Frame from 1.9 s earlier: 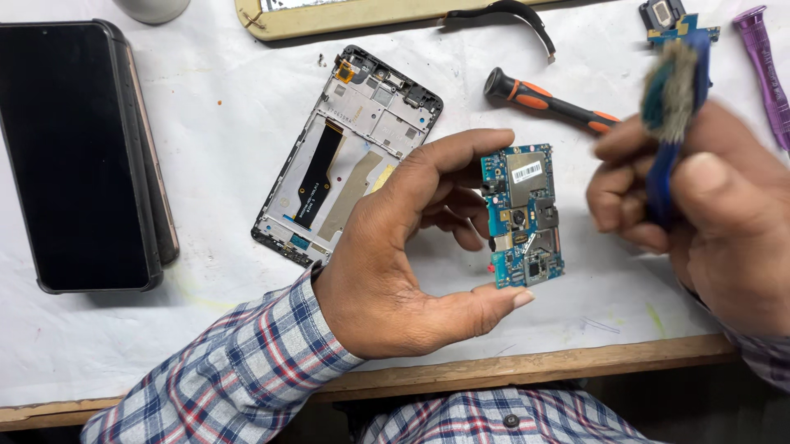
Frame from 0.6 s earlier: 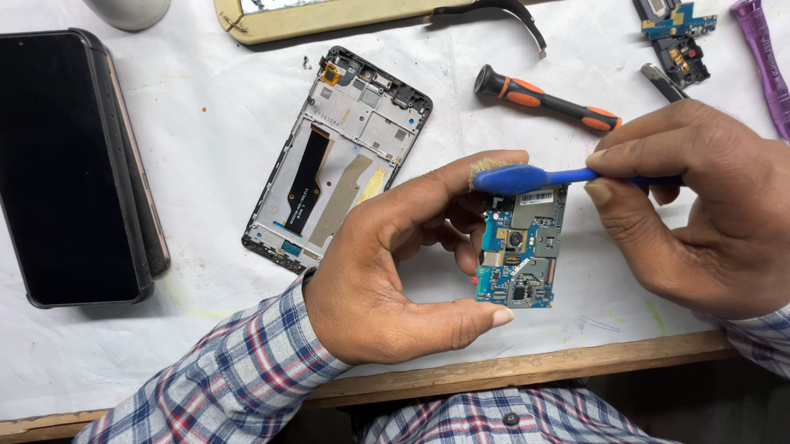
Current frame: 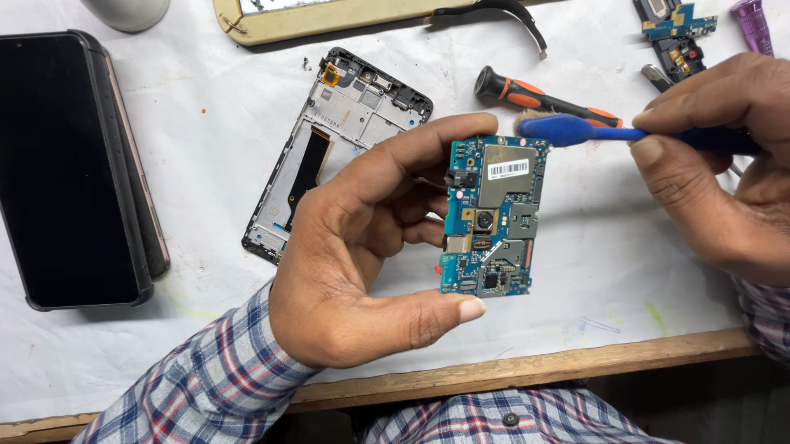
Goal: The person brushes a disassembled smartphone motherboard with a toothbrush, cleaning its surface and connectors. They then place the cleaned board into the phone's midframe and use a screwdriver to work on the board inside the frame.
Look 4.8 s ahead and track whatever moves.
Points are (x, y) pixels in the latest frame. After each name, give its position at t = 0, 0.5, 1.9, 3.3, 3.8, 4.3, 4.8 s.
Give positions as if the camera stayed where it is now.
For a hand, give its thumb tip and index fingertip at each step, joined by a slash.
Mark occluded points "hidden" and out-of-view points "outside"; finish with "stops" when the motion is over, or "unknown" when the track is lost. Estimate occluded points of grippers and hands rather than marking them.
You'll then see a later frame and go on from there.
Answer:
blue toothbrush: (632, 134) (586, 171) (551, 263) (593, 178) (580, 234) hidden hidden
blue phone motherboard with barcode sticker: (494, 216) (504, 241) (492, 225) (478, 216) (466, 207) (465, 203) (478, 193)
left hand: (467, 312)/(478, 126) (482, 327)/(494, 158) (484, 317)/(484, 151) (468, 307)/(460, 126) (462, 296)/(446, 114) (459, 288)/(449, 103) (463, 279)/(457, 105)
right hand: (651, 151)/(666, 120) (603, 179)/(616, 147) (566, 267)/(566, 240) (604, 191)/(611, 163) (597, 244)/(594, 218) (713, 68)/(745, 25) (697, 73)/outside

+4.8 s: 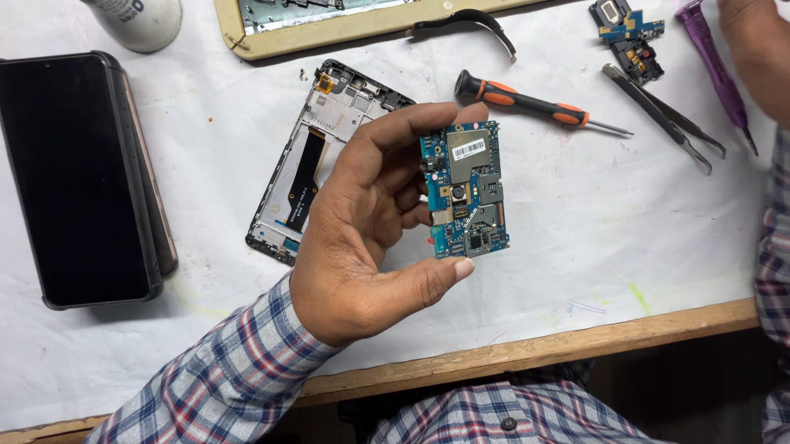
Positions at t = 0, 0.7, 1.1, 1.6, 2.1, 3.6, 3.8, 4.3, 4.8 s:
blue phone motherboard with barcode sticker: (465, 190) (498, 198) (511, 175) (511, 180) (511, 176) (517, 168) (520, 166) (537, 147) (530, 159)
phone midframe with black flex cable: (327, 165) (327, 165) (327, 165) (327, 165) (327, 165) (364, 163) (371, 166) (417, 213) (415, 218)
left hand: (456, 271)/(442, 110) (476, 289)/(475, 130) (329, 137)/(226, 32) (280, 132)/(133, 31) (364, 154)/(242, 30) (419, 184)/(308, 62) (419, 188)/(320, 69) (460, 260)/(448, 112) (436, 237)/(431, 134)
right hand: (667, 80)/outside (512, 251)/(520, 124) (525, 234)/(539, 111) (526, 244)/(540, 118) (526, 235)/(539, 112) (529, 235)/(545, 108) (528, 229)/(549, 102) (552, 224)/(573, 78) (545, 226)/(560, 90)

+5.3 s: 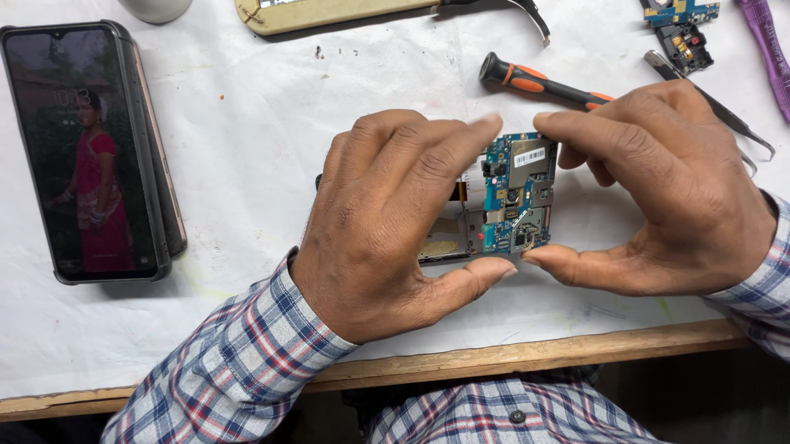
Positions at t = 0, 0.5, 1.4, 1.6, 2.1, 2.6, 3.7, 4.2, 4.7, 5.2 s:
blue phone motherboard with barcode sticker: (518, 194) (522, 203) (574, 149) (537, 196) (528, 198) (606, 22) (590, 30) stops
phone midframe with black flex cable: (432, 212) (432, 212) (428, 206) (426, 208) (427, 208) (429, 204) (398, 183) (391, 203) (437, 146) (436, 194)
left hand: (512, 276)/(493, 122) (513, 284)/(497, 147) (448, 214)/(445, 117) (443, 208)/(441, 118) (453, 230)/(443, 113) (463, 268)/(463, 126) (469, 194)/(381, 68) (379, 150)/(385, 147) (372, 167)/(356, 47) (404, 256)/(392, 48)
right hand: (541, 249)/(547, 120) (541, 262)/(552, 121) (600, 222)/(619, 74) (582, 257)/(565, 129) (576, 257)/(559, 132) (615, 93)/(649, 20) (626, 71)/(664, 12) (626, 54)/(653, 5) (657, 58)/(681, 10) (704, 34)/(703, 28)

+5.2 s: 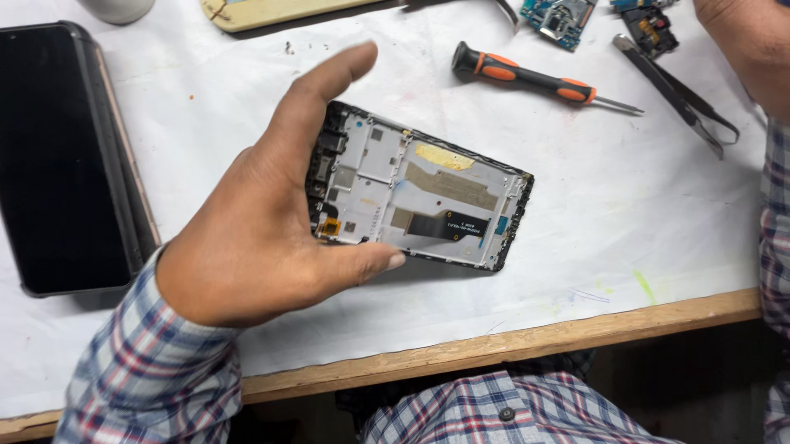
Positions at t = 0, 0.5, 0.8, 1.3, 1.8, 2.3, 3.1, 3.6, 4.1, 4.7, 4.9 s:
phone midframe with black flex cable: (417, 189) (418, 212) (417, 208) (420, 202) (414, 195) stops
small blue charging-port board: (642, 4) (636, 6) (631, 12) (634, 26) (527, 162) (525, 181) (513, 176) (527, 144) (513, 163) stops
left hand: (390, 253)/(363, 42) (376, 263)/(351, 141) (383, 268)/(343, 153) (390, 266)/(341, 159) (436, 214)/(373, 139) (498, 193)/(500, 152) (493, 200)/(497, 172) (498, 180)/(470, 186) (500, 184)/(493, 192) stops
right hand: (673, 24)/(672, 19) (642, 26)/(650, 27) (647, 21)/(649, 32) (658, 49)/(662, 59) (566, 175)/(568, 163) (558, 191)/(545, 164) (554, 181)/(547, 141) (567, 193)/(578, 159) (551, 212)/(552, 185) (541, 228)/(551, 158) (544, 226)/(550, 154)

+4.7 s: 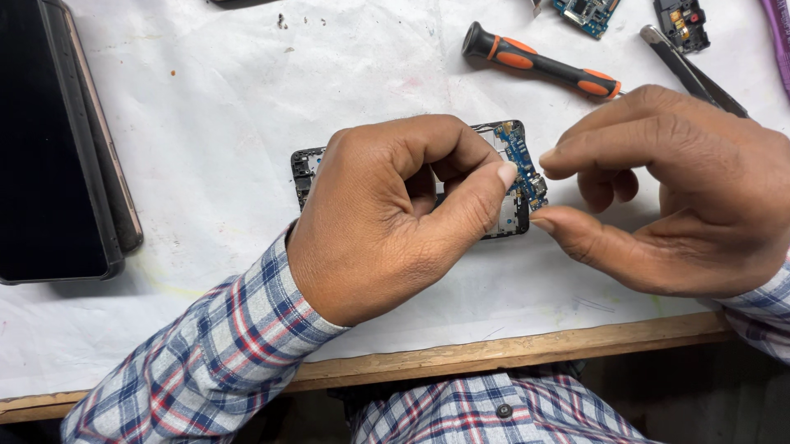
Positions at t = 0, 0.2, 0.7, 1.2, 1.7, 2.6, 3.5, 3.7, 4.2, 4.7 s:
phone midframe with black flex cable: (410, 189) (410, 189) (410, 189) (410, 189) (410, 189) (424, 197) (421, 204) stops
small blue charging-port board: (523, 168) (525, 169) (528, 172) (532, 194) (531, 203) (532, 164) stops
left hand: (504, 178)/(495, 191) (505, 176)/(496, 190) (508, 190)/(501, 199) (512, 208)/(496, 218) (508, 219)/(497, 219) (466, 146)/(468, 116) (478, 154)/(464, 137) stops
right hand: (546, 226)/(562, 153) (550, 223)/(561, 148) (551, 234)/(550, 116) (555, 249)/(528, 139) (551, 254)/(533, 151) (555, 213)/(541, 115) (555, 222)/(546, 130) (555, 221)/(545, 132) (553, 219)/(539, 137) (556, 219)/(537, 139)

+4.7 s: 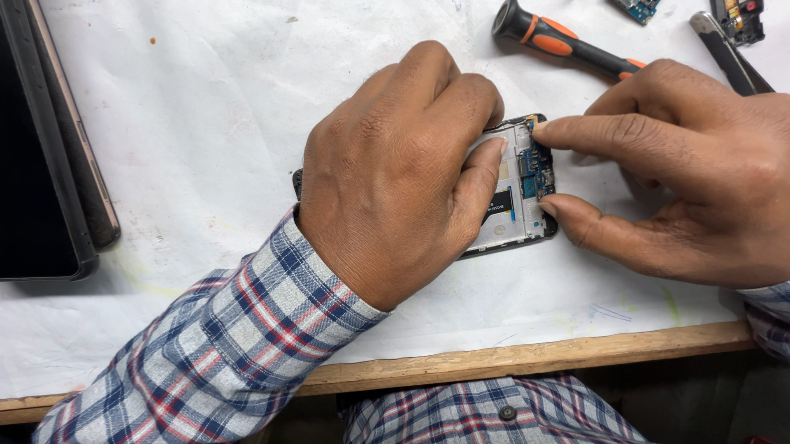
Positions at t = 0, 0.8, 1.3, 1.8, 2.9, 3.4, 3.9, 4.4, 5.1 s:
left hand: (493, 142)/(480, 124) (501, 144)/(502, 119) (508, 150)/(511, 124) (503, 144)/(514, 120) (510, 144)/(515, 122) (512, 145)/(512, 124) (508, 137)/(507, 122) (483, 128)/(492, 125) (505, 129)/(505, 125)
right hand: (562, 215)/(549, 130) (569, 217)/(558, 136) (572, 188)/(566, 109) (570, 112)/(577, 105) (558, 105)/(564, 116) (556, 102)/(563, 113) (560, 101)/(565, 113) (559, 84)/(556, 112) (575, 87)/(575, 100)

